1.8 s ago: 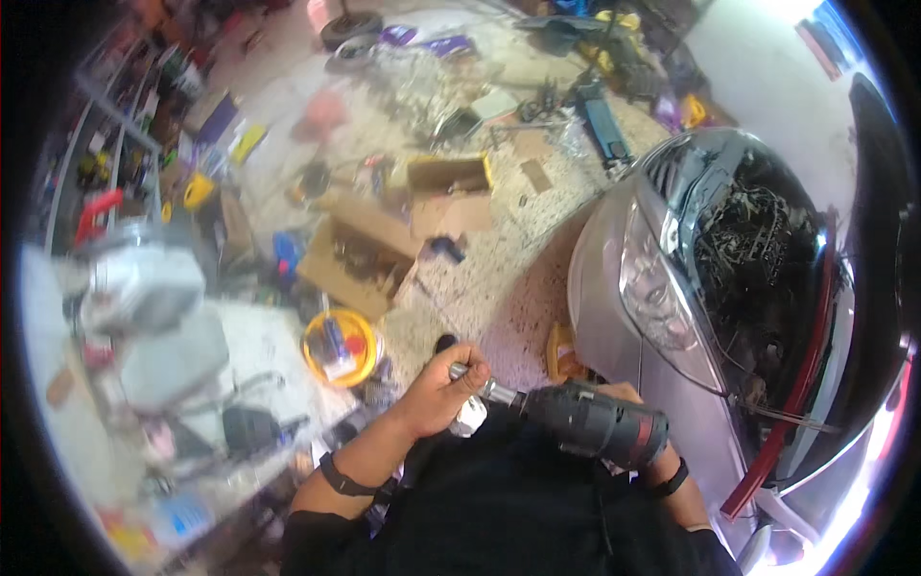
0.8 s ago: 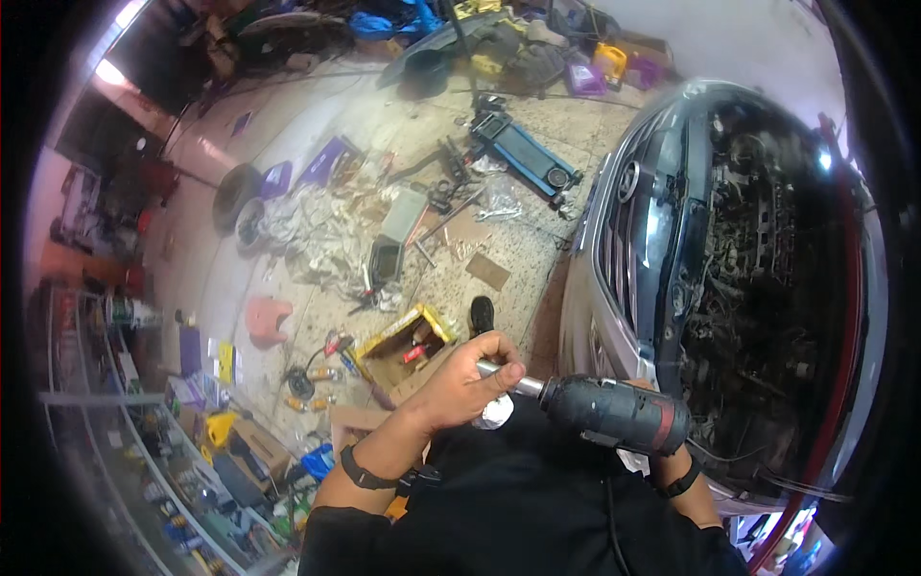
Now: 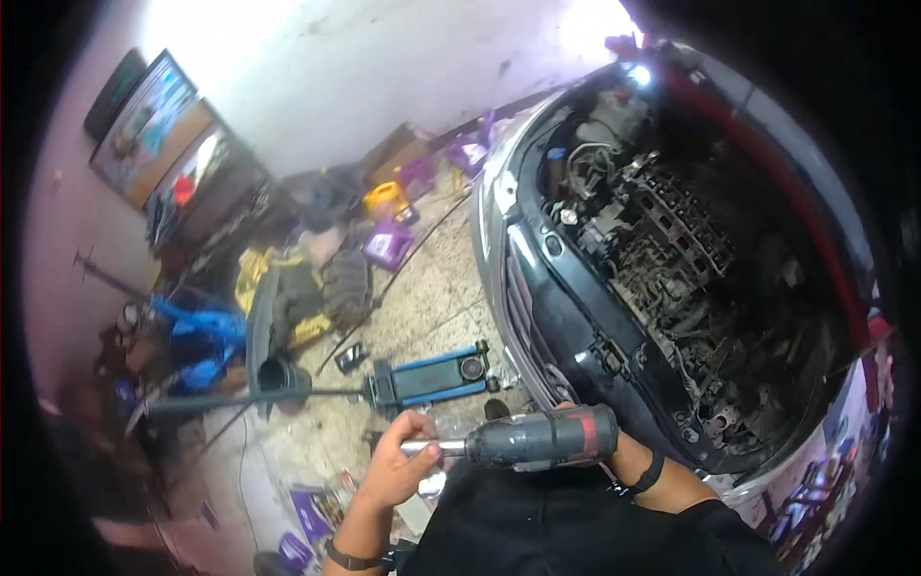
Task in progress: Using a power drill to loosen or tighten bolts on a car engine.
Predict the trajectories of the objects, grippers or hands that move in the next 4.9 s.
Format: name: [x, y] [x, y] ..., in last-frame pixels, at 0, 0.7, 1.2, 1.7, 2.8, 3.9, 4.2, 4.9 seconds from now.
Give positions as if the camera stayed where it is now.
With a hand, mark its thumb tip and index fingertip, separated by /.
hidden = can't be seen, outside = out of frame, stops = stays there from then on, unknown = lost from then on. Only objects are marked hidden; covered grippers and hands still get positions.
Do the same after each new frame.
black and red cordless impact wrench: [544, 439] [559, 179] [613, 122] [630, 137] [626, 137] [627, 134] [621, 128] [512, 130]
crumpled white tissue: [432, 482] [345, 231] [331, 181] [348, 179] [371, 158] [375, 145] [399, 114] hidden
left hand: [441, 446]/[434, 434] [354, 205]/[360, 215] [340, 164]/[344, 171] [357, 166]/[358, 172] [384, 150]/[383, 152] [389, 139]/[388, 142] [414, 111]/[412, 114] [528, 106]/[542, 108]
right hand: [542, 427]/[514, 432] [527, 192]/[523, 201] [596, 128]/[599, 136] [616, 143]/[619, 150] [613, 148]/[615, 152] [612, 142]/[613, 146] [603, 133]/[603, 138] [490, 120]/[503, 126]

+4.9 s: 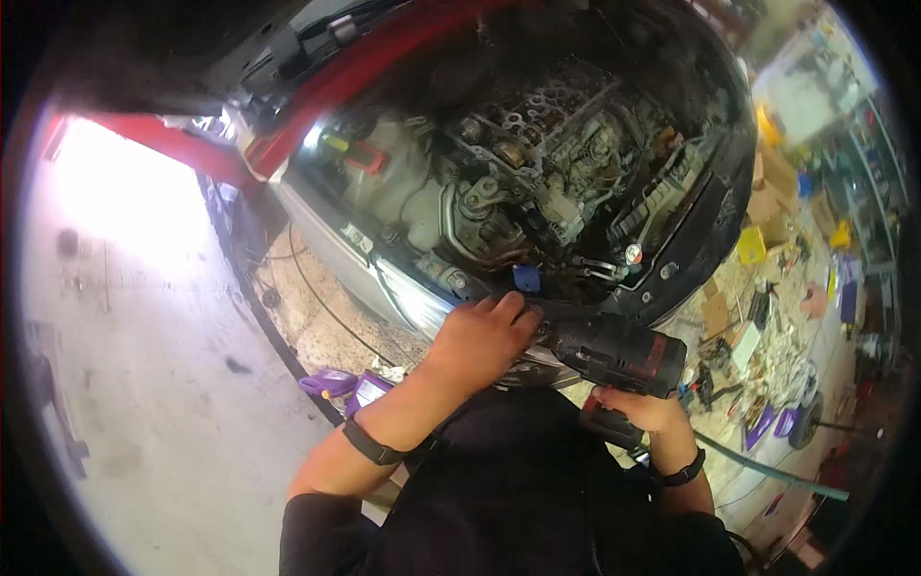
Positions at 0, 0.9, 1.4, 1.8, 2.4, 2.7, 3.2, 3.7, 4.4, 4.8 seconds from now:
black and red cordless impact wrench: [616, 354] [641, 423] [650, 353] [596, 183] [538, 152] [530, 155] stops
left hand: [526, 337]/[534, 310] [508, 185]/[503, 180] [510, 181]/[514, 175] [484, 171]/[484, 155] [396, 217]/[391, 207] [393, 218]/[390, 211] [396, 214]/[394, 207] [393, 215]/[390, 211] [395, 213]/[392, 208] [505, 186]/[503, 176]
right hand: [598, 397]/[603, 373] [599, 440]/[614, 418] [612, 382]/[612, 378] [575, 216]/[586, 229] [541, 186]/[545, 187] [547, 192]/[544, 191] [542, 196]/[551, 202] [539, 197]/[546, 204] [545, 205]/[548, 203] [541, 193]/[552, 193]

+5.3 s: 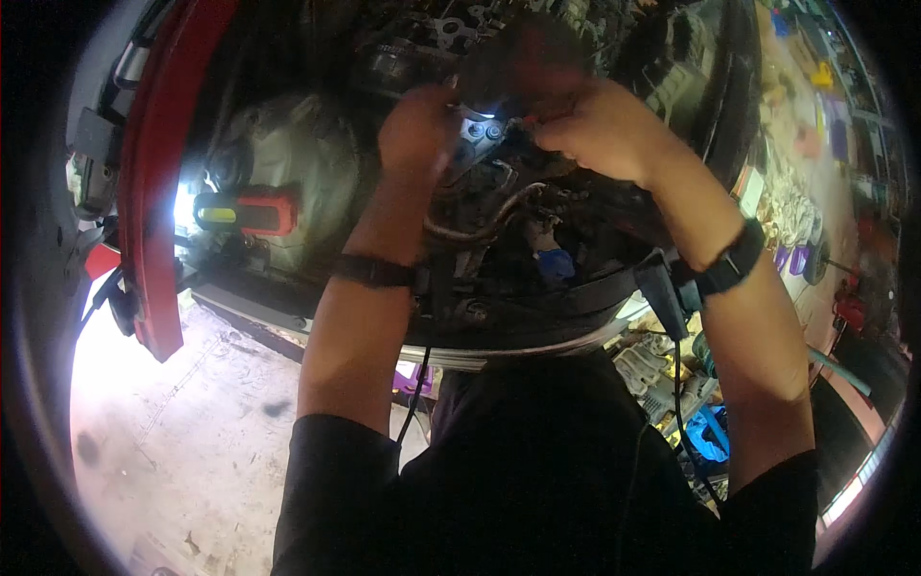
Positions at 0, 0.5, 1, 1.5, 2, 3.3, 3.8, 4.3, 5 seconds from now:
black and red cordless impact wrench: [525, 69] [710, 246] [698, 309] [690, 311] [684, 300] [550, 100] [504, 96] [527, 92] [526, 84]
left hand: [459, 114]/[443, 95] [465, 121]/[437, 115] [460, 117]/[440, 114] [438, 120]/[426, 110] [449, 123]/[445, 114] [323, 261]/[310, 259] [318, 272]/[311, 272] [329, 274]/[318, 274] [331, 278]/[318, 276]
right hand: [545, 139]/[540, 122] [686, 293]/[683, 301] [674, 343]/[676, 338] [668, 340]/[682, 311] [661, 339]/[675, 305] [569, 169]/[571, 160] [533, 142]/[537, 138] [545, 132]/[546, 99] [541, 132]/[539, 82]

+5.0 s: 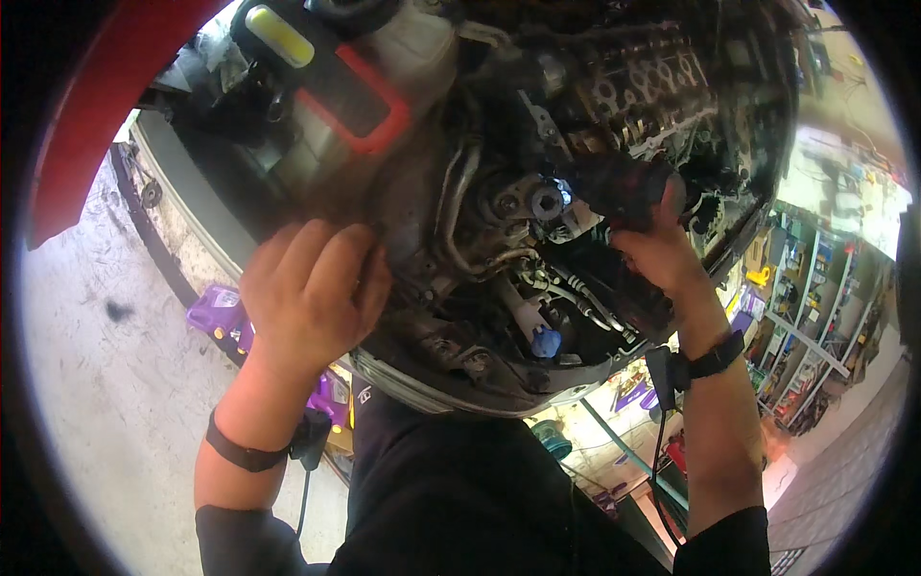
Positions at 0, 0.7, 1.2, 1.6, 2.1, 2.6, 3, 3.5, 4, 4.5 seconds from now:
black and red cordless impact wrench: [627, 189] [625, 187] [623, 188] [618, 186] [617, 181] [619, 192] [649, 206] [601, 189] [595, 169] [598, 168]
left hand: [368, 250]/[364, 240] [363, 247]/[363, 236] [364, 249]/[360, 239] [364, 250]/[359, 240] [365, 246]/[359, 238] [358, 242]/[357, 235] [353, 237]/[348, 230] [348, 232]/[341, 224] [351, 209]/[331, 207] [350, 219]/[331, 209]
right hand: [616, 235]/[631, 192] [617, 230]/[630, 188] [618, 230]/[632, 187] [615, 227]/[619, 203] [614, 225]/[624, 179] [620, 234]/[622, 212] [639, 264]/[634, 244] [608, 230]/[611, 222] [614, 226]/[609, 217] [625, 219]/[620, 203]

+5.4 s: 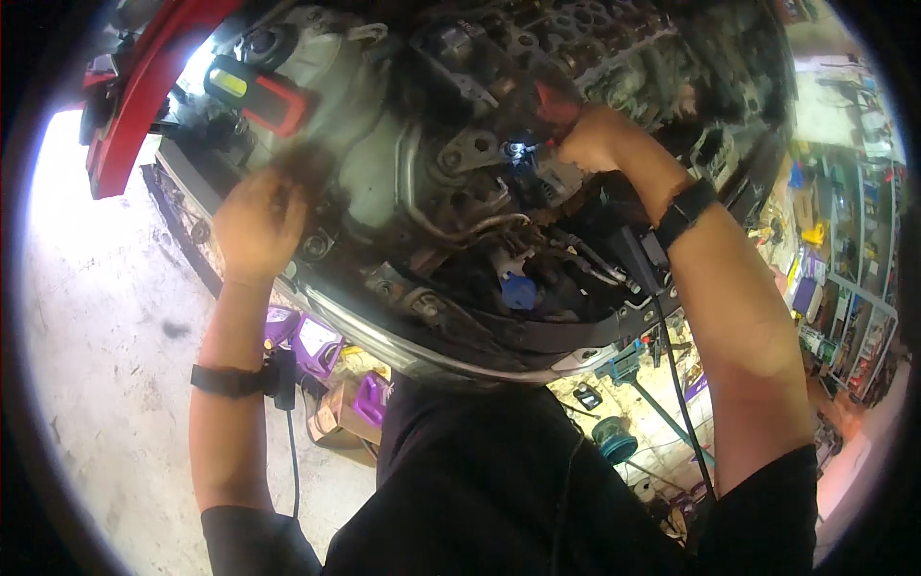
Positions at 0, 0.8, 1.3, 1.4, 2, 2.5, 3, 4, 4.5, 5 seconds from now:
black and red cordless impact wrench: [538, 111] [610, 141] [613, 366] [599, 370] [499, 129] [499, 120] [481, 129] [498, 140] [577, 267] [592, 332]
left hand: [292, 190]/[283, 184] [296, 185]/[286, 182] [297, 184]/[286, 179] [297, 183]/[288, 177] [302, 188]/[296, 167] [310, 183]/[301, 164] [307, 192]/[299, 172] [301, 190]/[293, 172] [304, 192]/[292, 188] unknown
right hand: [569, 153]/[574, 143] [611, 198]/[614, 152] [574, 398]/[595, 374] [566, 403]/[603, 354] [504, 198]/[519, 203] [536, 188]/[537, 181] [528, 173]/[539, 155] [526, 197]/[538, 168] [553, 322]/[579, 267] [569, 371]/[570, 347]

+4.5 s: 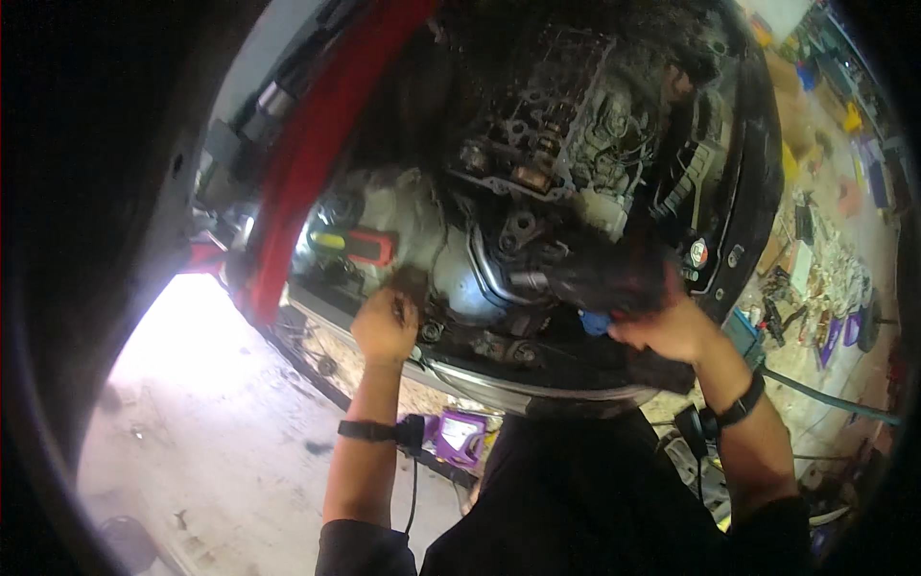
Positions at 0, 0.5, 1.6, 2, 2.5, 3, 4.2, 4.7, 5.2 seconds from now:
black and red cordless impact wrench: [616, 279] [674, 331] [642, 343] [652, 346] [655, 338] [650, 340] [647, 333] [643, 341] [647, 347]
crumpled white tissue: hidden [344, 58] [392, 6] outside outside hidden [340, 46] [305, 33] hidden
left hand: [408, 300]/[398, 300] [363, 3]/[340, 24] outside outside outside outside [366, 7]/[349, 2] outside outside
right hand: [611, 327]/[621, 279] [665, 372]/[660, 352] [650, 394]/[641, 387] [652, 395]/[644, 386] [657, 382]/[647, 369] [651, 382]/[649, 379] [648, 383]/[641, 364] [643, 394]/[636, 381] [642, 393]/[634, 381]

